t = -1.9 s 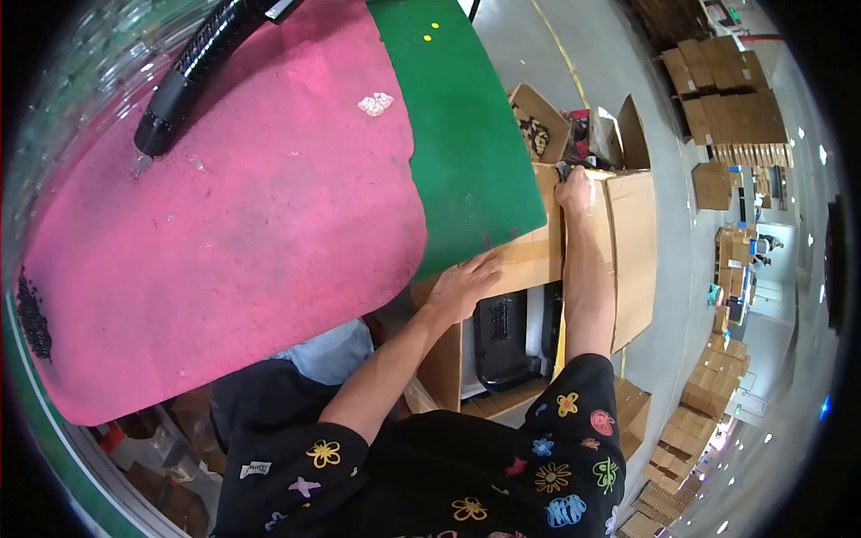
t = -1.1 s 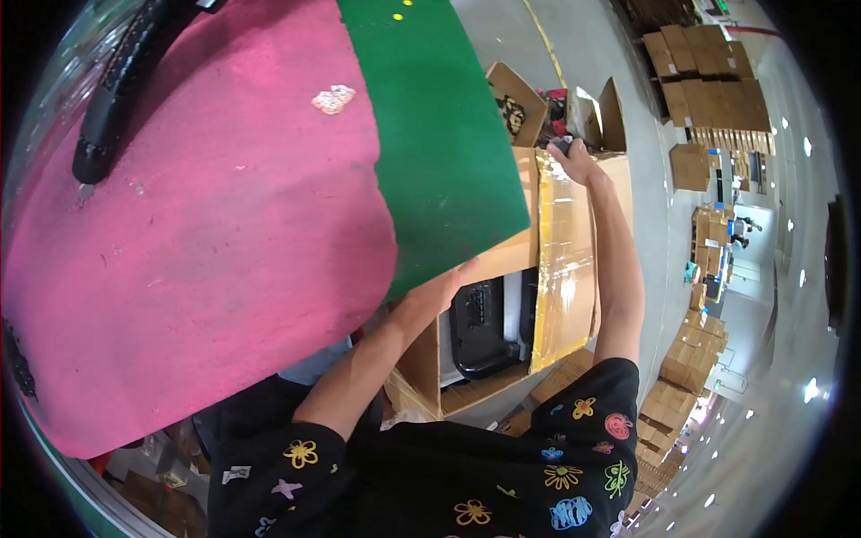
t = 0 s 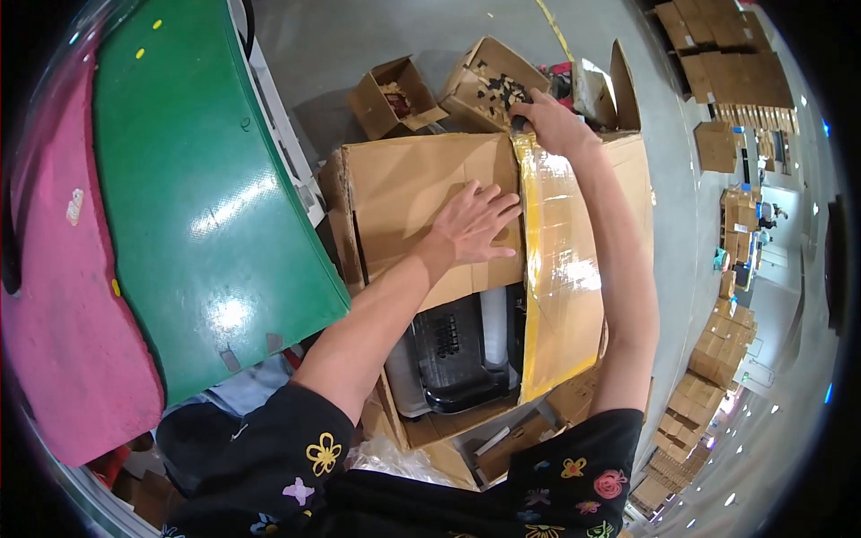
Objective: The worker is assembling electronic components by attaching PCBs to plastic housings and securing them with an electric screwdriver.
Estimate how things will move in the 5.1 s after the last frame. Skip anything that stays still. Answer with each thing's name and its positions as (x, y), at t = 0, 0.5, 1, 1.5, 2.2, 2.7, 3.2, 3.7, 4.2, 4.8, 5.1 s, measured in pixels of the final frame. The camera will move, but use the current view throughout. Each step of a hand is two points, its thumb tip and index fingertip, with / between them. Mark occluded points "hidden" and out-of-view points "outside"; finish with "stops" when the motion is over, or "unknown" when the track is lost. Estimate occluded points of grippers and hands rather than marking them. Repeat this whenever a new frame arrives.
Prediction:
small dark box cutter: (519, 121) (577, 119) (508, 131) (563, 125) (520, 145) (609, 153) (560, 122) (545, 123) (582, 130) (531, 253) (531, 251)
left hand: (510, 251)/(515, 205) (511, 256)/(524, 206) (509, 254)/(520, 204) (509, 253)/(522, 206) (503, 254)/(517, 202) (496, 250)/(504, 201) (505, 252)/(511, 209) (507, 251)/(513, 210) (509, 246)/(525, 204) (499, 245)/(510, 198) (453, 312)/(469, 280)
right hand: (532, 125)/(513, 110) (573, 137)/(557, 121) (514, 130)/(507, 123) (560, 140)/(554, 121) (505, 158)/(531, 132) (594, 154)/(615, 152) (556, 122)/(558, 108) (541, 134)/(535, 122) (583, 137)/(577, 127) (496, 267)/(537, 244) (505, 255)/(538, 241)

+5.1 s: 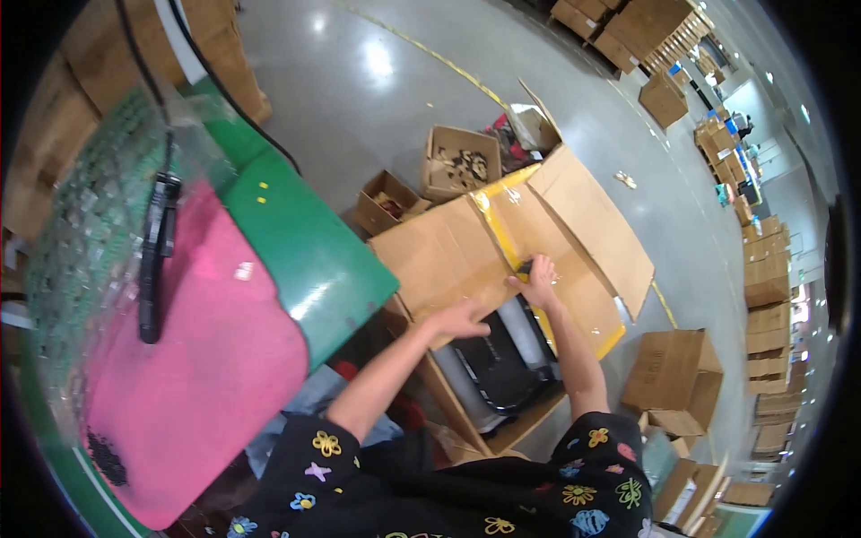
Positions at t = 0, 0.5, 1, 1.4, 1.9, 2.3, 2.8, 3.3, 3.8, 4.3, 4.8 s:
small dark box cutter: (526, 268) (492, 301) (483, 298) (571, 363) (605, 351) (607, 344) (602, 352) (559, 393) (537, 331) (797, 247) (421, 182)
large cardboard box with yellow tape: (511, 296) (503, 295) (509, 295) (533, 311) (524, 298) (522, 297) (521, 297) (528, 307) (511, 299) (526, 307) (501, 273)
left hand: (484, 332)/(488, 308) (321, 380)/(328, 369) (351, 374)/(356, 349) (406, 317)/(421, 308) (405, 323)/(418, 312) (405, 326)/(419, 314) (407, 326)/(420, 307) (410, 326)/(423, 304) (417, 331)/(430, 304) (413, 323)/(427, 287) (367, 381)/(383, 345)
right hand: (508, 280)/(528, 259) (480, 289)/(488, 289) (473, 285)/(485, 285) (562, 351)/(552, 356) (604, 348)/(604, 348) (606, 344)/(606, 344) (603, 351)/(602, 355) (558, 396)/(554, 398) (544, 334)/(527, 327) (801, 256)/(785, 238) (425, 192)/(444, 171)

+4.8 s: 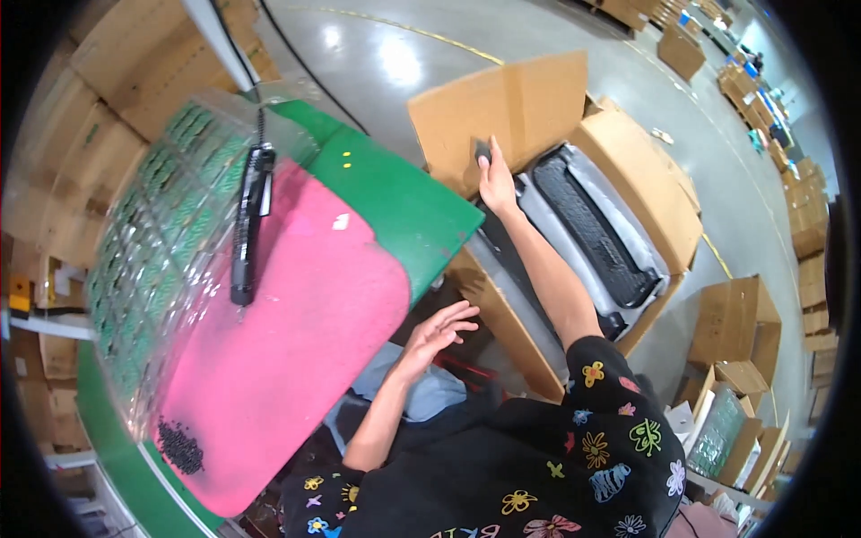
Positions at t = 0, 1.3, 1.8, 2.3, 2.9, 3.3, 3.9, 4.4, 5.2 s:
small dark box cutter: (482, 153) (178, 490) (186, 486) stops
large cardboard box with yellow tape: (565, 229) (543, 280) stops
black plastic housing: (504, 249) (504, 249) (504, 249) (504, 249) (548, 254) (629, 175) (311, 355) (288, 360) (275, 375)
green circuit board: hidden hidden hidden hidden (127, 270) (127, 270) (127, 270) (127, 270) (126, 294)
left hand: (457, 332)/(468, 300) (186, 487)/(180, 491) (190, 485)/(183, 489) (170, 477)/(172, 477) (213, 380)/(208, 374) (224, 379)/(222, 372) (233, 384)/(221, 365) (227, 369)/(217, 360) (214, 364)/(208, 358)

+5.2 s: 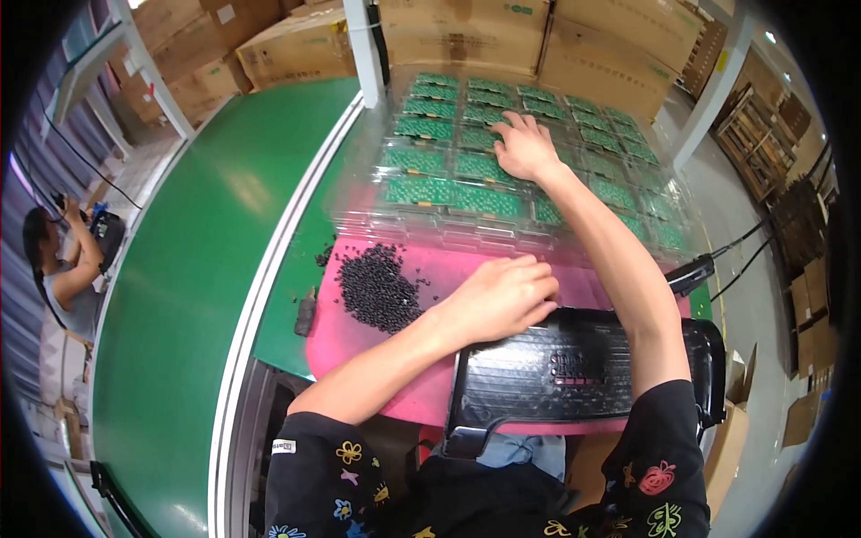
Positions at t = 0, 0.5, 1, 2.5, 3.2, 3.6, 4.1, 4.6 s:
green circuit board: (484, 140) (539, 164) (615, 318) (577, 364) stops
black electric screwdriver: (679, 280) (679, 280) (679, 280) (679, 280) (665, 272) (638, 228) (678, 282) (678, 355)
handful of small black screws: hidden hidden hidden hidden hidden hidden (467, 265) (561, 342)
left hand: (550, 306)/(546, 294) (537, 261)/(555, 224) (554, 328)/(587, 282) (538, 386)/(559, 343) (420, 294)/(415, 265) (412, 282)/(421, 271) (470, 285)/(480, 273) (558, 338)/(565, 334)
right hand: (498, 145)/(497, 125) (563, 161)/(558, 147) (635, 348)/(652, 289) (604, 391)/(615, 349) (698, 256)/(701, 241) (632, 220)/(659, 193) (726, 249)/(698, 237) (764, 358)/(743, 310)

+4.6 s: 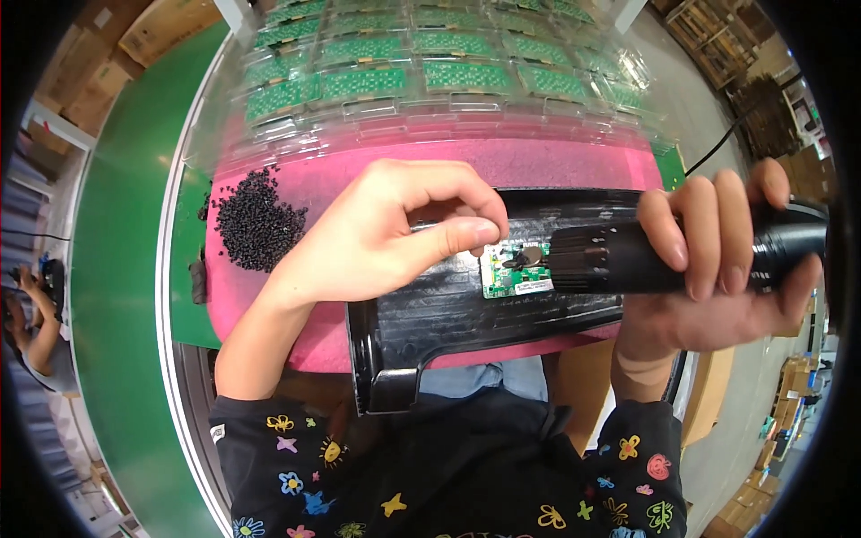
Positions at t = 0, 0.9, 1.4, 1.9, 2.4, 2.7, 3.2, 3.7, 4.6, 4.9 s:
black electric screwdriver: (679, 256) (681, 254) (691, 210) (650, 191) (658, 236) (642, 258) (628, 237) (569, 184) (586, 241) (626, 263)
handful of small black screws: (484, 242) (513, 258) hidden hidden hidden (512, 265) (510, 252) hidden hidden (472, 251)
left hand: (478, 238)/(488, 230) (485, 261)/(502, 236) (480, 271)/(491, 261) (469, 274)/(493, 263) (478, 268)/(495, 262) (491, 264)/(504, 249) (489, 259)/(501, 241) (464, 231)/(468, 220) (479, 257)/(464, 237) (493, 272)/(488, 245)
right hand: (811, 272)/(778, 183) (802, 299)/(762, 193) (739, 204)/(677, 166) (712, 182)/(655, 160) (774, 258)/(714, 161) (795, 303)/(738, 180) (792, 287)/(728, 162) (660, 183)/(581, 142) (735, 275)/(641, 157) (764, 366)/(747, 230)

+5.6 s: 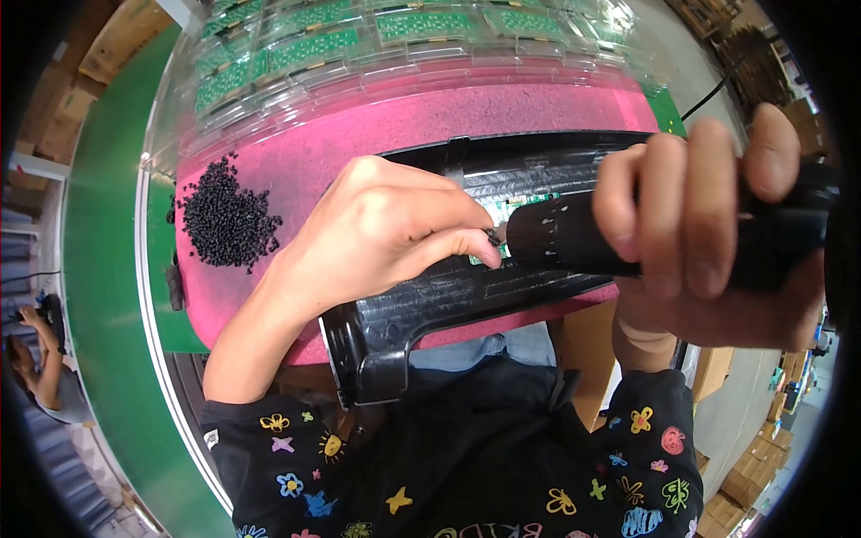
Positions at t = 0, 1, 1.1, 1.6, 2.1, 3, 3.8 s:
black plastic housing: (498, 245) (498, 245) (498, 245) (498, 245) (498, 245) (500, 241) (516, 223)
black electric screwdriver: (666, 229) (611, 239) (627, 249) (658, 254) (708, 223) (672, 196) (641, 85)
left hand: (484, 251)/(464, 224) (462, 237)/(450, 209) (470, 253)/(456, 216) (484, 263)/(473, 227) (395, 158)/(357, 90) (421, 157)/(430, 144) (424, 165)/(441, 131)
right hand: (809, 315)/(767, 164) (713, 317)/(622, 177) (779, 354)/(718, 201) (792, 372)/(781, 223) (776, 255)/(712, 169) (740, 208)/(679, 162) unknown

